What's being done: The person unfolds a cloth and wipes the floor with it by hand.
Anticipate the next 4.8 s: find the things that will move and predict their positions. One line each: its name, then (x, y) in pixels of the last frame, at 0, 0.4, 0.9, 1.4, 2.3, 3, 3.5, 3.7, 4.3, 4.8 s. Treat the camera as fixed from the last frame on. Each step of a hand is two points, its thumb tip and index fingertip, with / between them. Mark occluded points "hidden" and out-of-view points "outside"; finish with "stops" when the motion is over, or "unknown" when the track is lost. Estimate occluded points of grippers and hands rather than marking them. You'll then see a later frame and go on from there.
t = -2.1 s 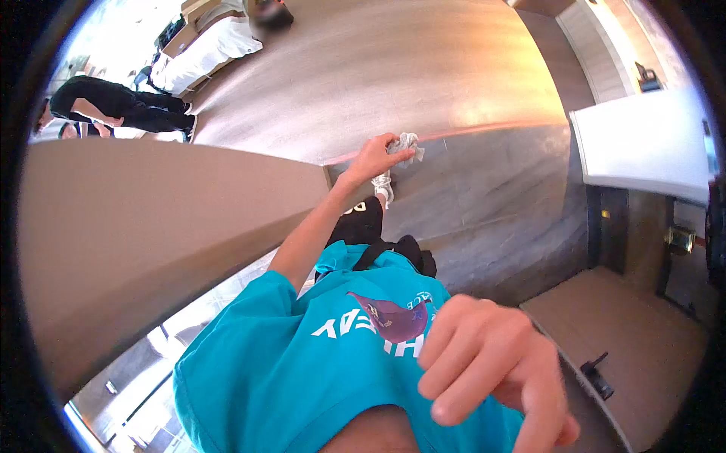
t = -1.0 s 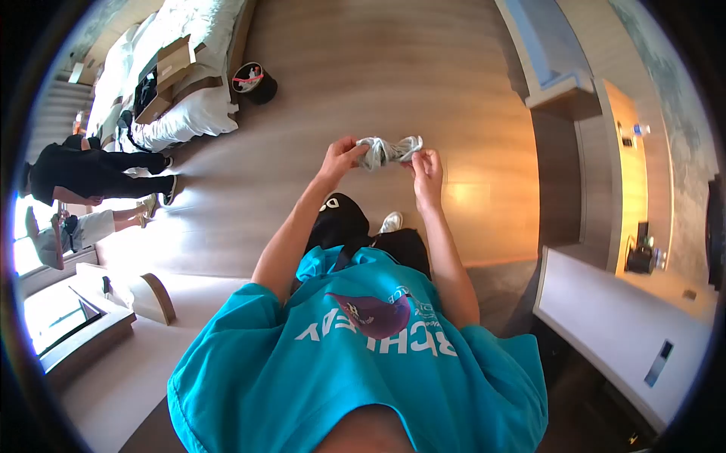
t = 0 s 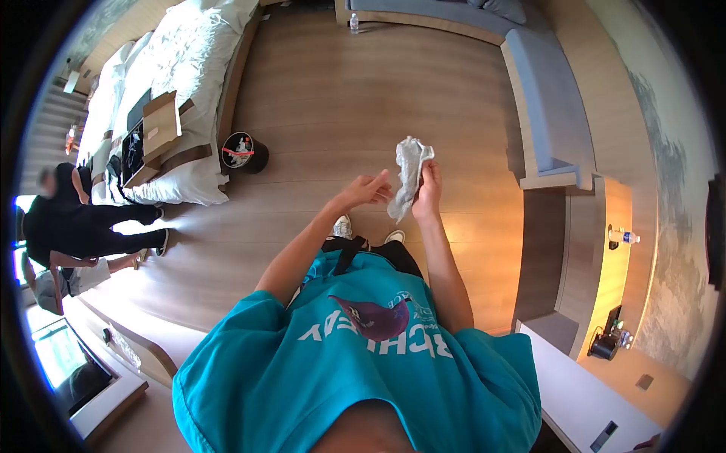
light grey cleaning cloth: (408, 172) (422, 165) (422, 183) (440, 184) (419, 183) (451, 160) (432, 171) (414, 185) (404, 214) (448, 211)
left hand: (386, 174)/(389, 190) (402, 150)/(409, 152) (435, 170)/(432, 158) (443, 173)/(451, 158) (395, 162)/(404, 138) (403, 123)/(414, 119) (379, 138)/(398, 139) (367, 163)/(383, 164) (382, 198)/(389, 189) (426, 213)/(433, 208)
right hand: (424, 162)/(419, 162) (456, 164)/(440, 152) (447, 195)/(432, 192) (454, 195)/(443, 188) (448, 205)/(455, 194) (498, 187)/(506, 184) (474, 194)/(471, 186) (453, 206)/(447, 197) (425, 228)/(432, 224) (470, 223)/(461, 216)

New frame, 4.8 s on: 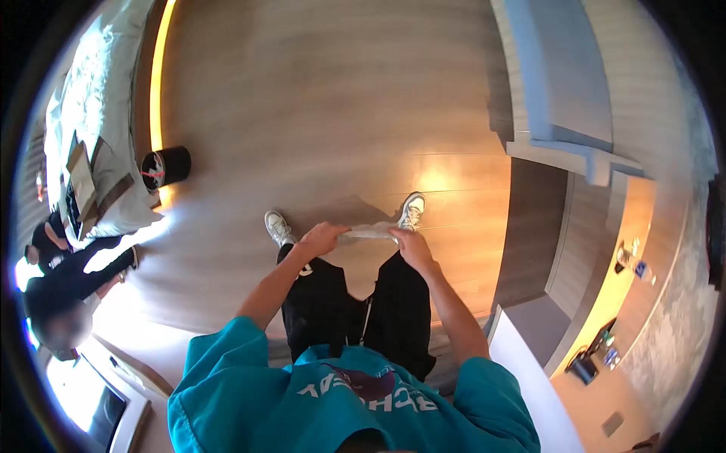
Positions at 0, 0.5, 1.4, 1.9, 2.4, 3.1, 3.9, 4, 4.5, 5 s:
light grey cleaning cloth: (370, 231) (379, 137) (387, 109) (413, 101) (408, 144) (345, 143) (346, 84) (346, 83) (360, 33) (367, 72)
left hand: (335, 240)/(347, 228) (359, 155)/(366, 143) (384, 122)/(388, 109) (408, 112)/(416, 101) (405, 162)/(411, 147) (339, 146)/(332, 138) (344, 84)/(341, 72) (343, 86)/(339, 74) (356, 32)/(353, 21) (363, 76)/(357, 64)
right hand: (402, 246)/(391, 235) (402, 153)/(394, 142) (390, 121)/(389, 110) (419, 113)/(416, 103) (414, 160)/(412, 148) (348, 154)/(343, 140) unknown

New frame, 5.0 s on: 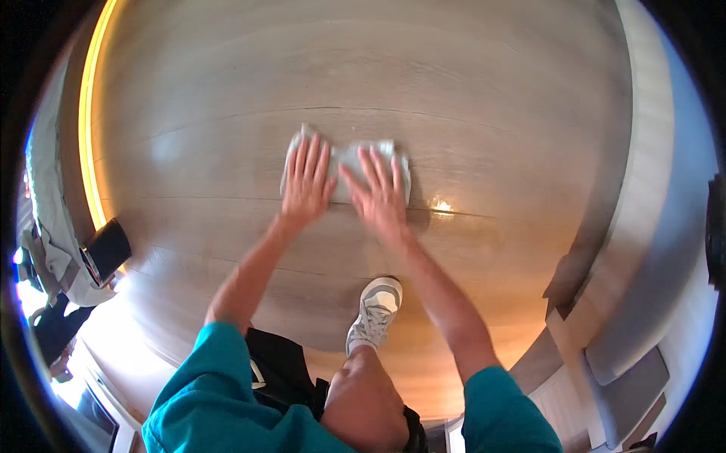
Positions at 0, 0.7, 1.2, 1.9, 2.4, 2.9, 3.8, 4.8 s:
light grey cleaning cloth: (345, 169) (432, 40) (311, 248) (302, 160) (269, 151) (269, 98) (244, 214) (186, 163)
left hand: (335, 178)/(325, 146) (426, 50)/(425, 19) (309, 263)/(288, 243) (296, 173)/(288, 145) (265, 163)/(253, 136) (264, 110)/(253, 84) (238, 229)/(241, 207) (182, 173)/(176, 152)
right hand: (350, 192)/(340, 165) (437, 47)/(429, 26) (316, 273)/(302, 250) (319, 179)/(306, 156) (288, 161)/(266, 146) (282, 108)/(266, 93) (251, 239)/(244, 222) (193, 173)/(184, 160)

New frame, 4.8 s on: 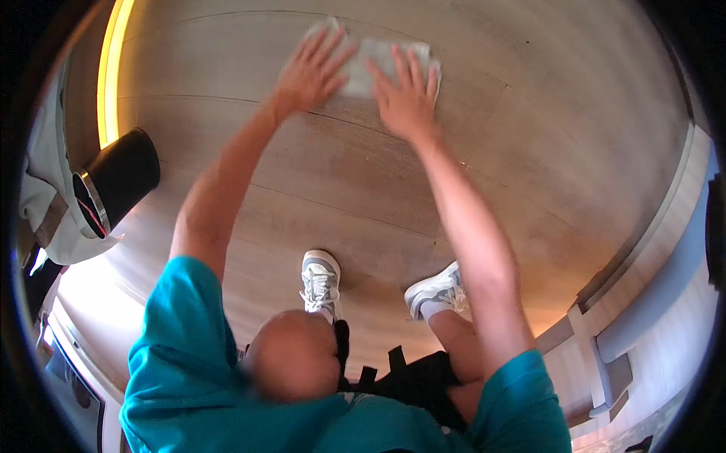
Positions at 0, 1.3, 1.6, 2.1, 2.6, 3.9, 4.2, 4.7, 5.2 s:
light grey cleaning cloth: (366, 67) outside outside (426, 37) outside outside outside outside outside
left hand: (347, 77)/(357, 45) outside outside (415, 54)/(440, 27) outside outside outside unknown
right hand: (374, 85)/(365, 61) outside outside (437, 67)/(432, 42) (534, 1)/outside outside outside outside outside

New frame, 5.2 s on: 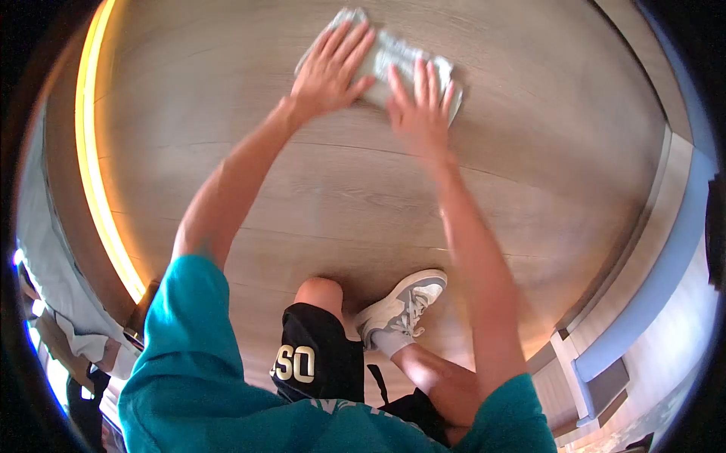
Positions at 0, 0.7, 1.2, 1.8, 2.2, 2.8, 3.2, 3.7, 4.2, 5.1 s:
light grey cleaning cloth: (381, 67) (289, 220) (253, 135) (229, 186) (240, 231) (230, 190) (243, 228) (234, 228) (230, 239) (174, 194)
left hand: (375, 76)/(372, 33) (286, 237)/(265, 210) (248, 149)/(233, 114) (224, 201)/(212, 169) (231, 240)/(227, 210) (224, 205)/(213, 175) (240, 242)/(228, 214) (232, 243)/(220, 216) (228, 253)/(215, 232) (170, 205)/(156, 182)
right hand: (388, 100)/(390, 68) (300, 239)/(286, 219) (269, 150)/(257, 126) (242, 207)/(227, 185) (250, 250)/(236, 231) (239, 212)/(228, 191) (253, 248)/(240, 229) (247, 246)/(238, 227) (245, 250)/(235, 233) (186, 204)/(175, 188)

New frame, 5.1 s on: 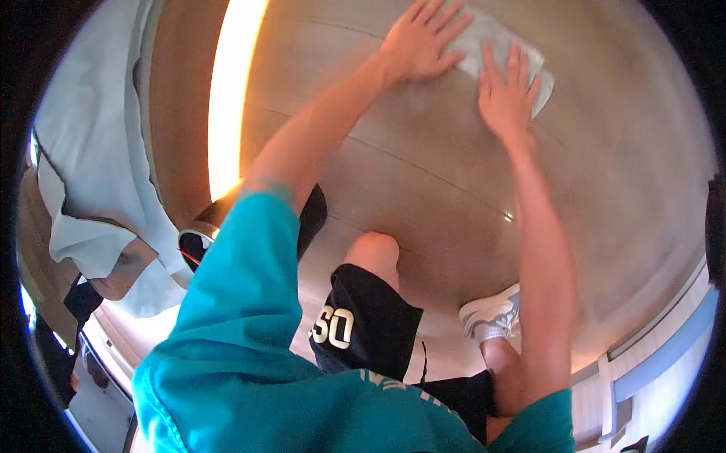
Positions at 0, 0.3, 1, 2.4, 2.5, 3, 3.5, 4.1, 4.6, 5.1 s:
light grey cleaning cloth: (482, 48) (398, 129) (354, 191) (323, 79) (347, 56) (353, 140) (322, 132) (312, 128) (317, 121) (313, 120)
left hand: (459, 55)/(466, 15) (378, 145)/(384, 104) (336, 219)/(332, 190) (328, 95)/(295, 76) (353, 68)/(319, 44) (350, 165)/(322, 141) (312, 149)/(282, 125) (250, 149)/(237, 147) (303, 135)/(276, 122) (304, 128)/(276, 114)
right hand: (482, 71)/(483, 43) (404, 159)/(398, 129) (367, 207)/(350, 191) (344, 84)/(327, 63) (376, 60)/(363, 37) (378, 159)/(362, 137) (340, 145)/(325, 125) (327, 137)/(316, 115) (331, 139)/(317, 118) (324, 135)/(311, 115)

